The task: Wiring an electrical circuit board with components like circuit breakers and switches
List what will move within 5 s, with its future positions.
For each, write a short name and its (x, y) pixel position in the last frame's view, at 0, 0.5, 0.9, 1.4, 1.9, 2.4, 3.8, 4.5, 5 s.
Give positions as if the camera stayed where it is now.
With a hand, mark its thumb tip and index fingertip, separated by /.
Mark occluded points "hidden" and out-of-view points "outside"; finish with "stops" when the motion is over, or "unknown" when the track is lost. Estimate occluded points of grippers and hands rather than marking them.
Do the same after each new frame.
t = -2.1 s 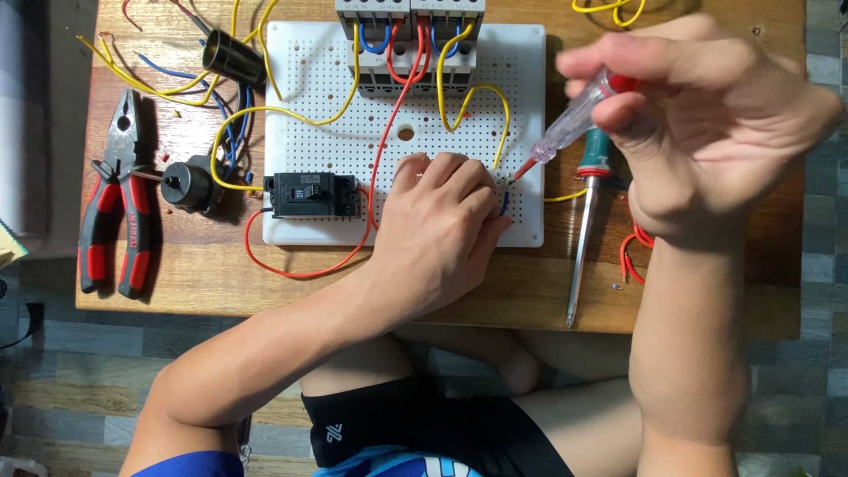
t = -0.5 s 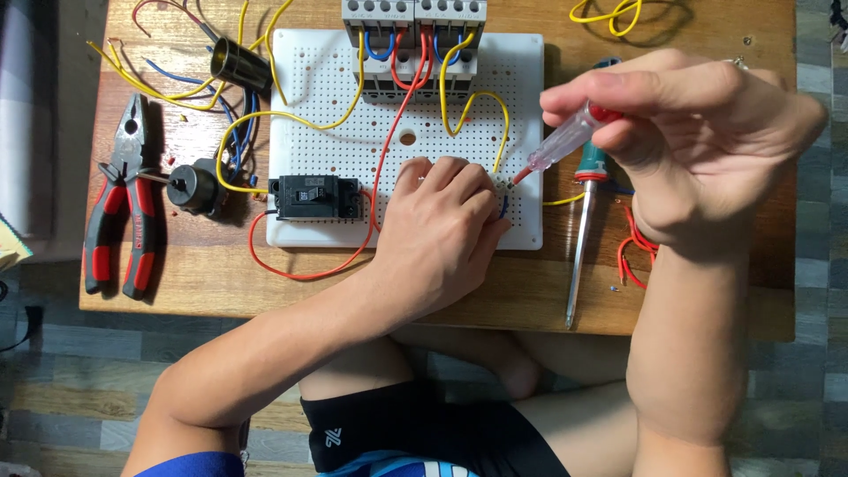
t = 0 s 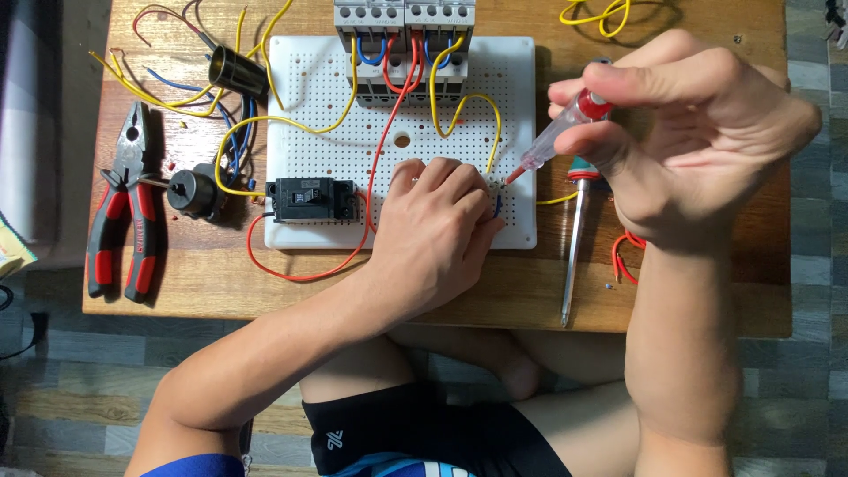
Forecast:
clear tester screwdriver with red cap: (559, 131) (561, 129) (577, 134) (562, 133) (563, 140) (541, 134) (548, 130) outside (613, 45)
left hand: (496, 220)/(483, 216) (495, 223)/(485, 214) (497, 222)/(486, 213) (497, 222)/(486, 213) (496, 221)/(485, 211) (498, 219)/(485, 215) (495, 217)/(484, 213) (490, 226)/(476, 229) (468, 294)/(456, 291)
right hand: (563, 133)/(612, 95) (578, 108)/(592, 69) (588, 103)/(647, 78) (586, 116)/(597, 92) (562, 118)/(650, 70) (531, 117)/(558, 89) (538, 105)/(585, 73) outside (627, 54)/(669, 38)

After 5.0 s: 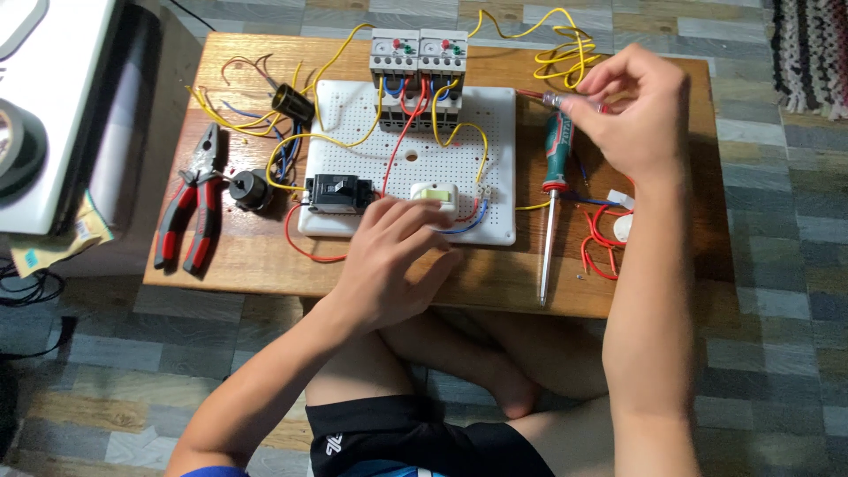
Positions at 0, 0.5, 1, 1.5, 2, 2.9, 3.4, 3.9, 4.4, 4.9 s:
clear tester screwdriver with red cap: (562, 102) (534, 118) (520, 121) stops
round black socket with cable: (249, 189) (249, 189) (249, 189) (249, 189) (233, 178) (159, 138) (122, 154) (65, 179) (308, 260) (307, 247)
short blue wire: (468, 225) (468, 225) (468, 225) (468, 225) (468, 225) (456, 220) (458, 197) (447, 193) (445, 191) (441, 182)
left hand: (456, 256)/(446, 250) (344, 296)/(333, 293) (166, 164)/(152, 163) (222, 80)/(214, 45) (250, 195)/(213, 145) (179, 172)/(145, 127) unknown
right hand: (568, 105)/(591, 91) (533, 144)/(546, 132) (465, 225)/(461, 216) (460, 224)/(455, 208) (465, 223)/(454, 206) (474, 218)/(468, 213) (476, 200)/(469, 211) (465, 200)/(462, 215) (451, 216)/(464, 209) (457, 190)/(455, 201)

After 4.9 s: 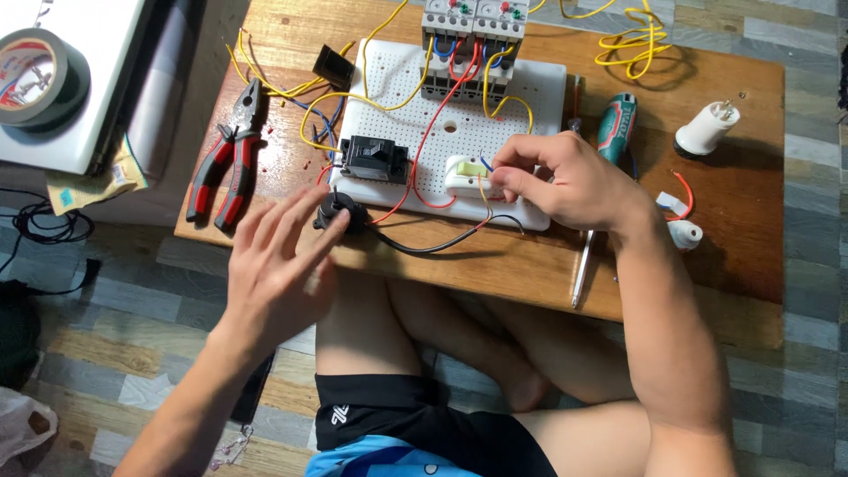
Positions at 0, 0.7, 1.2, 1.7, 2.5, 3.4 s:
short blue wire: (486, 164) (496, 165) (505, 163) (515, 163) (498, 175) (496, 192)
left hand: (322, 247)/(354, 215) (501, 201)/(497, 195) (453, 185)/(453, 185) (431, 184)/(418, 182) (482, 176)/(467, 152) (464, 163)/(455, 150)
right hand: (501, 175)/(497, 186) (508, 179)/(504, 185) (511, 180)/(506, 183) (507, 182)/(510, 181) (507, 194)/(510, 154) (473, 196)/(479, 167)

